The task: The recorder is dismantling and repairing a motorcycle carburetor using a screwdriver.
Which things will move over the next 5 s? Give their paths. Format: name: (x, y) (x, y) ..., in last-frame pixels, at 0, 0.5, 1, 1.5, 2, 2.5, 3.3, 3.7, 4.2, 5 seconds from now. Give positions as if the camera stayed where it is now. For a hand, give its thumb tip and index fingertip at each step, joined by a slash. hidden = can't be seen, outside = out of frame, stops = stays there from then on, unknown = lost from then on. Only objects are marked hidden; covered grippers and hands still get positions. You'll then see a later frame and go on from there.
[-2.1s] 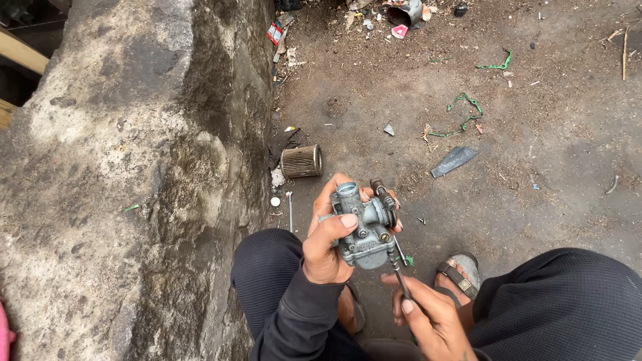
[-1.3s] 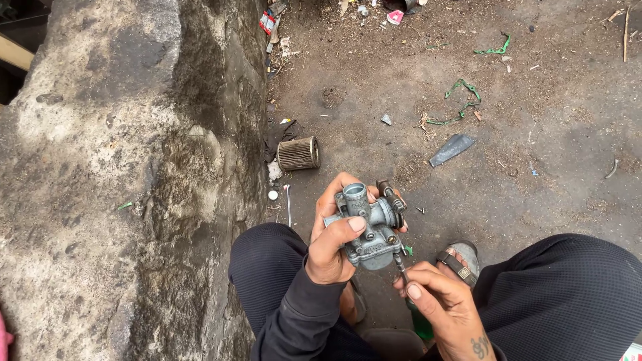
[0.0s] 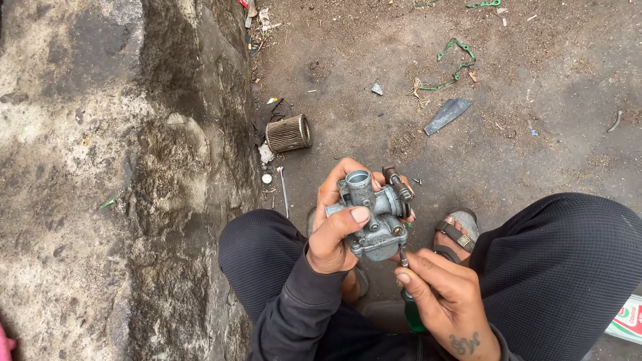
gray metal carburetor: (372, 217) (369, 215) (356, 205) (345, 202) (342, 202) (345, 201) (330, 177) (324, 161) (313, 165) (316, 177)
green-handled screwdriver: (409, 296) (403, 264) (423, 269) (431, 258) (426, 252) (429, 250) (427, 222) (440, 207) (418, 147) (383, 270)
small float bowl screw: (402, 250) (397, 247) (394, 222) (389, 219) (388, 217) (386, 219) (417, 200) (431, 185) (429, 189) (422, 205)
left hand: (360, 213)/(371, 186) (354, 210)/(369, 185) (355, 211)/(352, 180) (341, 210)/(340, 184) (341, 212)/(338, 182) (343, 211)/(340, 181) (315, 180)/(322, 155) (308, 161)/(319, 144) (289, 155)/(304, 145) (291, 164)/(296, 152)
right hand: (398, 275)/(394, 256) (399, 268)/(391, 253) (401, 235)/(392, 216) (393, 230)/(383, 209) (393, 223)/(382, 214) (393, 225)/(383, 214) (418, 201)/(418, 200) (434, 181)/(435, 182) (416, 128)/(409, 129) (375, 255)/(369, 269)

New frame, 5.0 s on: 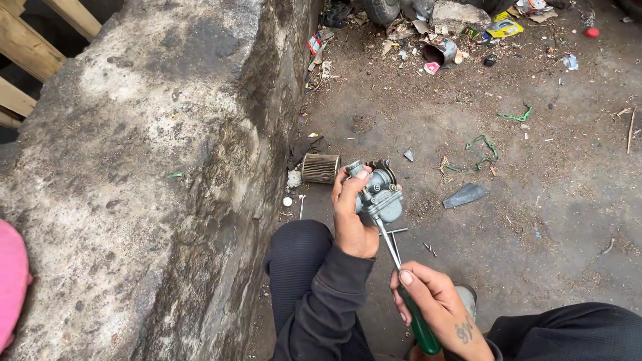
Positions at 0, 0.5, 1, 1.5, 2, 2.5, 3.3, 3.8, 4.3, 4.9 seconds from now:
gray metal carburetor: (376, 193) (380, 195) (376, 194) (373, 191) (379, 188) (390, 191) (417, 207) (419, 209) (414, 204) (404, 208)
green-handled screwdriver: (408, 292) (406, 295) (399, 289) (403, 294) (401, 250) (411, 253) (408, 283) (445, 276) (435, 272) outside
left hand: (359, 176)/(362, 169) (362, 186)/(372, 167) (355, 183)/(372, 170) (349, 181)/(363, 166) (369, 181)/(368, 163) (390, 184)/(383, 174) (422, 208)/(413, 188) (413, 204)/(414, 189) (392, 195)/(397, 181) (376, 182)/(397, 180)
right hand: (404, 276)/(393, 290) (407, 277)/(396, 299) (397, 273)/(387, 295) (397, 273)/(386, 296) (401, 261)/(409, 256) (410, 259)/(400, 246) (410, 268)/(419, 264) (428, 268)/(420, 251) (436, 284)/(428, 260) (436, 339)/(413, 330)

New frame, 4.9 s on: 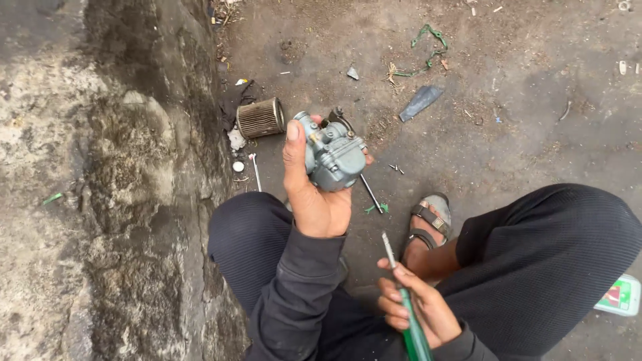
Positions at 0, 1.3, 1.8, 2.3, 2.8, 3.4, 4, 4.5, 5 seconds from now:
gray metal carburetor: (332, 152) (314, 146) (307, 145) (305, 147) (320, 141) (326, 145) (330, 144) (347, 142) (375, 143)
green-handled screwdriver: (405, 296) (384, 237) (399, 231) (401, 226) (412, 223) (409, 218) (409, 221) (427, 205) (442, 213)
small float bowl screw: hidden hidden (345, 160) (351, 164) (372, 153) (373, 162) (369, 160) hidden hidden
left hand: (288, 131)/(317, 119) (281, 139)/(310, 103) (261, 132)/(287, 101) (250, 140)/(280, 96) (289, 128)/(292, 94) (301, 129)/(301, 98) (301, 124)/(305, 105) (327, 120)/(324, 106) (360, 123)/(355, 106)
right hand: (404, 268)/(381, 265) (399, 272)/(390, 243) (409, 259)/(417, 226) (412, 253)/(420, 223) (442, 242)/(404, 229) (409, 245)/(416, 214) (428, 242)/(413, 223) (425, 235)/(434, 205) (441, 226)/(449, 209)

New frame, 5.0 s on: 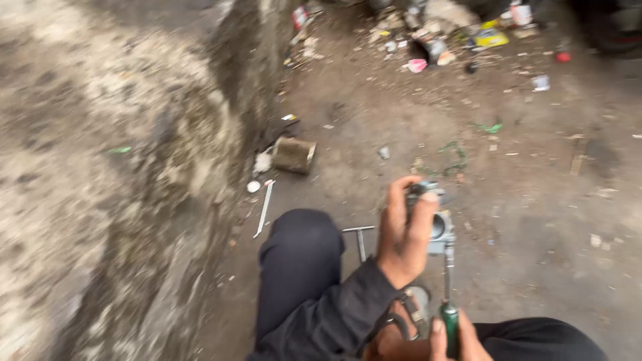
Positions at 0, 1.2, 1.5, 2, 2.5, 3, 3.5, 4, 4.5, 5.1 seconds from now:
gray metal carburetor: (432, 219) (418, 219) (420, 223) (420, 223) (428, 229) (425, 232) (440, 243) (441, 237) (459, 255) (460, 261)
green-handled screwdriver: (448, 306) (434, 312) (432, 313) (431, 314) (444, 315) (438, 318) (442, 323) (438, 318) (452, 328) (454, 330)
small float bowl screw: hidden (420, 245) (421, 249) (421, 251) (431, 254) (425, 255) (429, 268) (430, 262) (446, 288) (451, 296)
left hand: (430, 197)/(424, 183) (405, 198)/(409, 188) (410, 203)/(414, 190) (412, 203)/(413, 192) (424, 208)/(425, 199) (420, 210)/(420, 199) (434, 221)/(437, 208) (435, 222)/(432, 199) (459, 245)/(448, 207) (464, 253)/(453, 215)
right hand: (443, 319)/(456, 305) (427, 332)/(445, 321) (428, 325)/(445, 320) (426, 334)/(447, 329) (448, 332)/(462, 326) (437, 340)/(450, 322) (433, 331)/(455, 326) (442, 341)/(438, 321) (436, 327)/(464, 333) (456, 341)/(449, 314)

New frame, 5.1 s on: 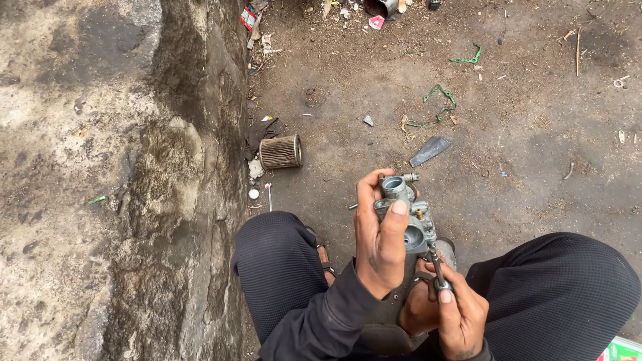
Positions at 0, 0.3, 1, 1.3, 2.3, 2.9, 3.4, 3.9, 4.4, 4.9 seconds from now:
gray metal carburetor: (406, 215) (396, 210) (391, 224) (388, 242) (382, 222) (390, 220) (405, 222) (390, 223) (390, 207) (387, 203)
green-handled screwdriver: (440, 278) (435, 281) (448, 293) (455, 294) (459, 264) (462, 243) (457, 247) (440, 261) (430, 248) (435, 232)
small float bowl screw: (431, 247) (424, 244) hidden hidden (416, 251) (417, 243) (428, 236) hidden hidden hidden
left hand: (403, 206)/(393, 171) (386, 205)/(376, 167) (394, 230)/(370, 184) (396, 259)/(358, 200) (378, 230)/(355, 184) (376, 210)/(371, 184) (387, 199)/(391, 197) (386, 189)/(378, 196) (356, 199)/(374, 182) (359, 180)/(377, 181)
right hand: (443, 288)/(433, 264) (421, 285)/(437, 265) (415, 263)/(423, 244) (413, 264)/(421, 250) (416, 260)/(421, 246) (418, 252)/(424, 240) (432, 253)/(435, 231) (437, 261)/(416, 230) (422, 240)/(420, 219) (407, 229)/(413, 216)

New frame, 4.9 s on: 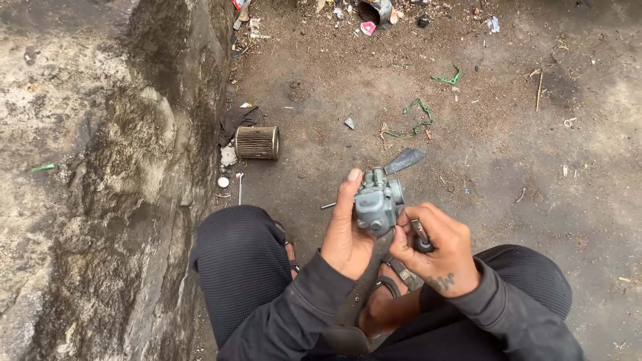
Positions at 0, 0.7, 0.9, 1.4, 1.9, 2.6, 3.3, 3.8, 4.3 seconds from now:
gray metal carburetor: (377, 204) (382, 190) (381, 188) (389, 188) (388, 188) (392, 192) (392, 193) (394, 192) (397, 194)
green-handled screwdriver: (422, 238) (433, 236) (428, 238) (435, 240) (438, 236) (438, 235) (451, 237) (444, 230) (441, 236)
small float bowl screw: hidden (403, 211) (399, 209) (406, 208) (407, 205) (410, 210) (411, 215) (415, 218) hidden
left hand: (352, 177)/(369, 180) (368, 177)/(368, 177) (371, 178)/(365, 176) (372, 176)/(385, 175) (366, 177)/(385, 177) (371, 182)/(387, 181) (380, 184)/(375, 180) (393, 194)/(371, 172) (402, 198)/(378, 175)
right hand: (394, 233)/(402, 220) (400, 215)/(410, 211) (399, 216)/(408, 209) (406, 213)/(417, 203) (404, 212)/(415, 206) (407, 212)/(418, 209) (414, 222)/(423, 214) (414, 225)/(422, 218) (416, 228)/(425, 218)

